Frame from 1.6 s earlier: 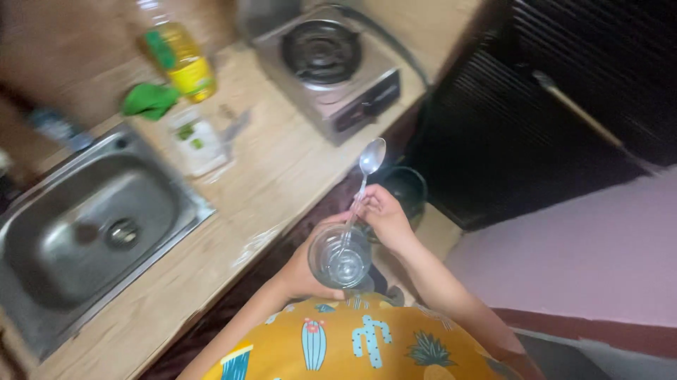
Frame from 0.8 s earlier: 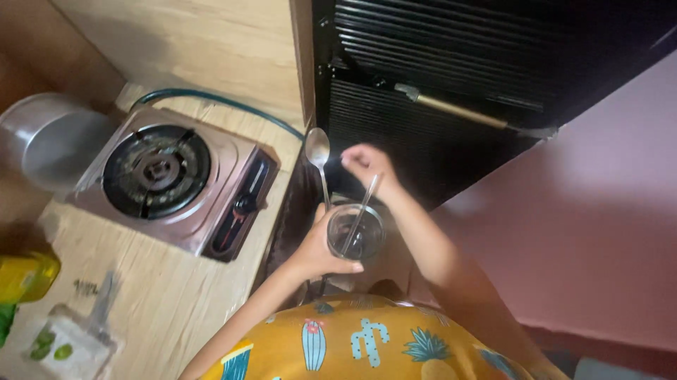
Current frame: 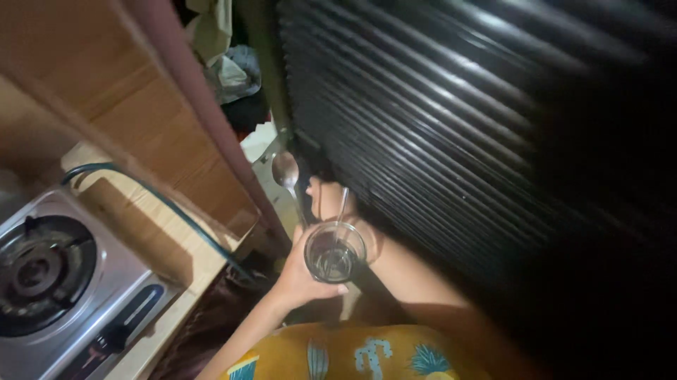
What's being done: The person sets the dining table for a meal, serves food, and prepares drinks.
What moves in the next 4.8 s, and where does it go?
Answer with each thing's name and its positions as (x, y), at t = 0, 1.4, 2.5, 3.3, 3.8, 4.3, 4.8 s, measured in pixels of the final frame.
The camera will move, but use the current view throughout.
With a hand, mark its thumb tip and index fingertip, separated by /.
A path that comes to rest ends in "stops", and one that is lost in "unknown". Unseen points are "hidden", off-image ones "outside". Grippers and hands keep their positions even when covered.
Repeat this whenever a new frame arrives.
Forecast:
clear drinking glass with straw: (335, 253) outside (673, 29) outside outside outside outside
metal serving spoon: (295, 195) outside outside outside outside outside outside
black ribbed door: (465, 158) (436, 290) stops
left hand: (346, 291)/(330, 227) (505, 14)/outside (642, 32)/outside outside outside outside outside
right hand: (313, 189)/(312, 187) (552, 50)/(551, 55) (663, 89)/(660, 92) outside outside outside outside

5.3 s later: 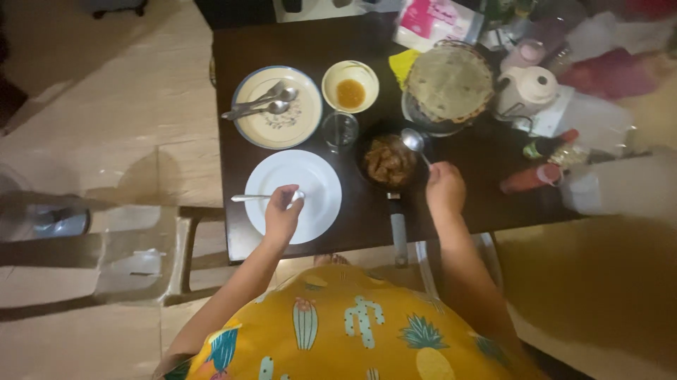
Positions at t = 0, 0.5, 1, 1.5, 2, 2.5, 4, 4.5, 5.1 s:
metal serving spoon: (423, 155) (421, 162) (425, 165) (396, 172) (416, 161) (415, 166) (415, 166) hidden hidden
white plastic chair: (323, 8) (323, 8) (323, 8) (323, 8) (323, 8) (323, 8) (323, 8) (323, 8) outside
left hand: (301, 199)/(295, 188) (296, 209)/(294, 202) (290, 219)/(289, 212) (290, 226)/(291, 219) (283, 234)/(285, 227) (281, 226)/(284, 220) (180, 99)/(190, 99) outside outside
right hand: (433, 166)/(434, 168) (432, 171)/(434, 172) (433, 176)/(435, 179) (403, 186)/(405, 187) (430, 171)/(430, 171) (425, 172)/(437, 166) (243, 139)/(245, 138) (208, 7)/(210, 10) outside

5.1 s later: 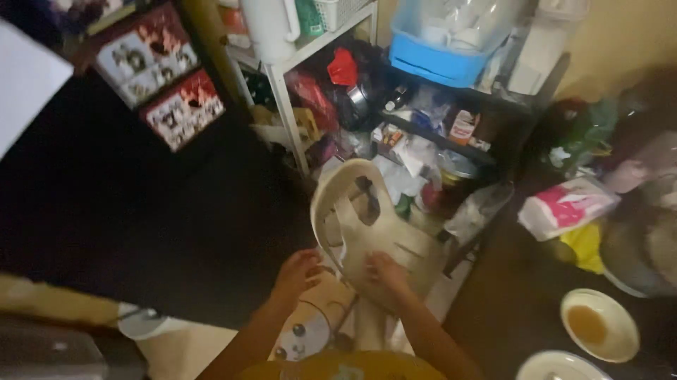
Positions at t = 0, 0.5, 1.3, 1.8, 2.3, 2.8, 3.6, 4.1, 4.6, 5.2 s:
white plastic chair: (372, 241) (366, 233) (370, 229) (417, 249) (454, 230) stops
translucent dish rack lid: (455, 16) (455, 16) (455, 16) (455, 16) (464, 8) outside outside outside outside (507, 10)
left hand: (311, 257)/(315, 252) (306, 175)/(310, 176) (361, 134)/(363, 135) (397, 83)/(399, 78) (420, 55)/(426, 47) outside outside outside outside outside
right hand: (374, 253)/(368, 253) (334, 202)/(344, 203) (335, 219)/(335, 229) (354, 284)/(359, 290) unknown

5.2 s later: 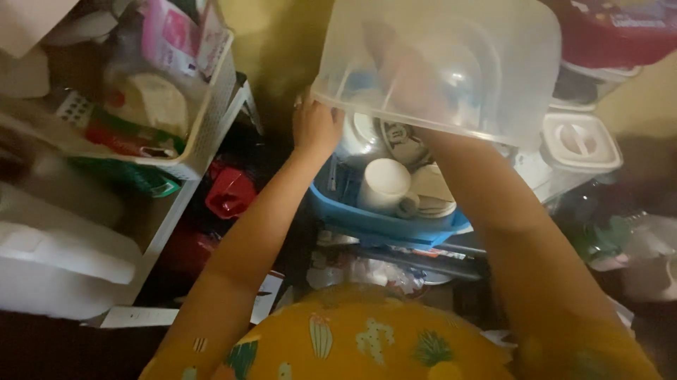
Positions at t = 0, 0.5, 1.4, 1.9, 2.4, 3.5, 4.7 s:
translucent dish rack lid: (439, 63) (427, 63) (361, 129) (361, 129) hidden hidden hidden
white plastic rice paddle: hidden (353, 178) (531, 258) outside outside outside outside
round worn pot lid: outside outside outside outside outside outside (655, 313)
left hand: (339, 105)/(329, 85) (338, 209)/(336, 207) (496, 275)/(501, 288) outside outside outside (665, 302)/(643, 298)
right hand: (369, 73)/(364, 49) (445, 189)/(451, 166) (485, 312)/(480, 299) outside outside outside outside

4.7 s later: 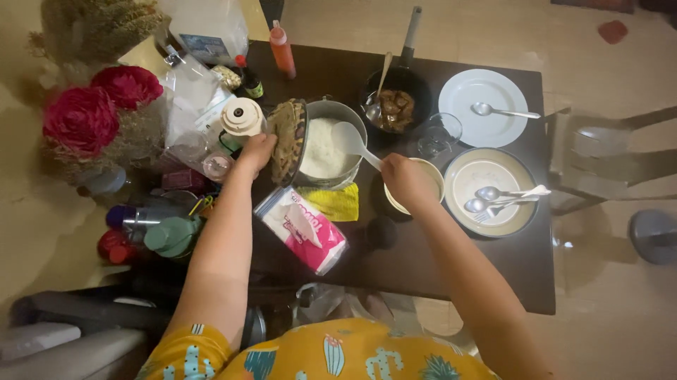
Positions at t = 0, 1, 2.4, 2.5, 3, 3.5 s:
white plastic rice paddle: (358, 146) (355, 144) (346, 157) (345, 155) (362, 160) hidden
left hand: (274, 138)/(274, 146) (262, 130)/(262, 144) (280, 173)/(275, 178) (284, 181)/(279, 187) (377, 219)/(375, 228) (593, 346)/(582, 365)
right hand: (383, 165)/(387, 168) (377, 150)/(378, 151) (372, 157)/(372, 157) (369, 157)/(371, 157) (487, 252)/(484, 249) outside

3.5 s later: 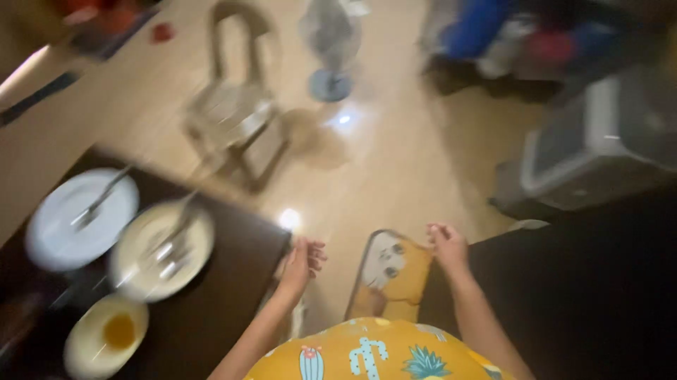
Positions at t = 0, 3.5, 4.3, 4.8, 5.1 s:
black lower refrigerator door: hidden (458, 372) (496, 302) (549, 242) (584, 249)
clear pitcher with white lid: hidden (606, 291) (551, 173) (575, 96) (566, 121)
left hand: (303, 239)/(322, 247) (631, 300)/(622, 301) (569, 163)/(551, 149) (602, 78)/(578, 63) (576, 114)/(564, 94)
right hand: (433, 227)/(429, 226) (442, 353)/outside (469, 230)/(489, 254) (521, 172)/(543, 188) (497, 174)/(519, 187)

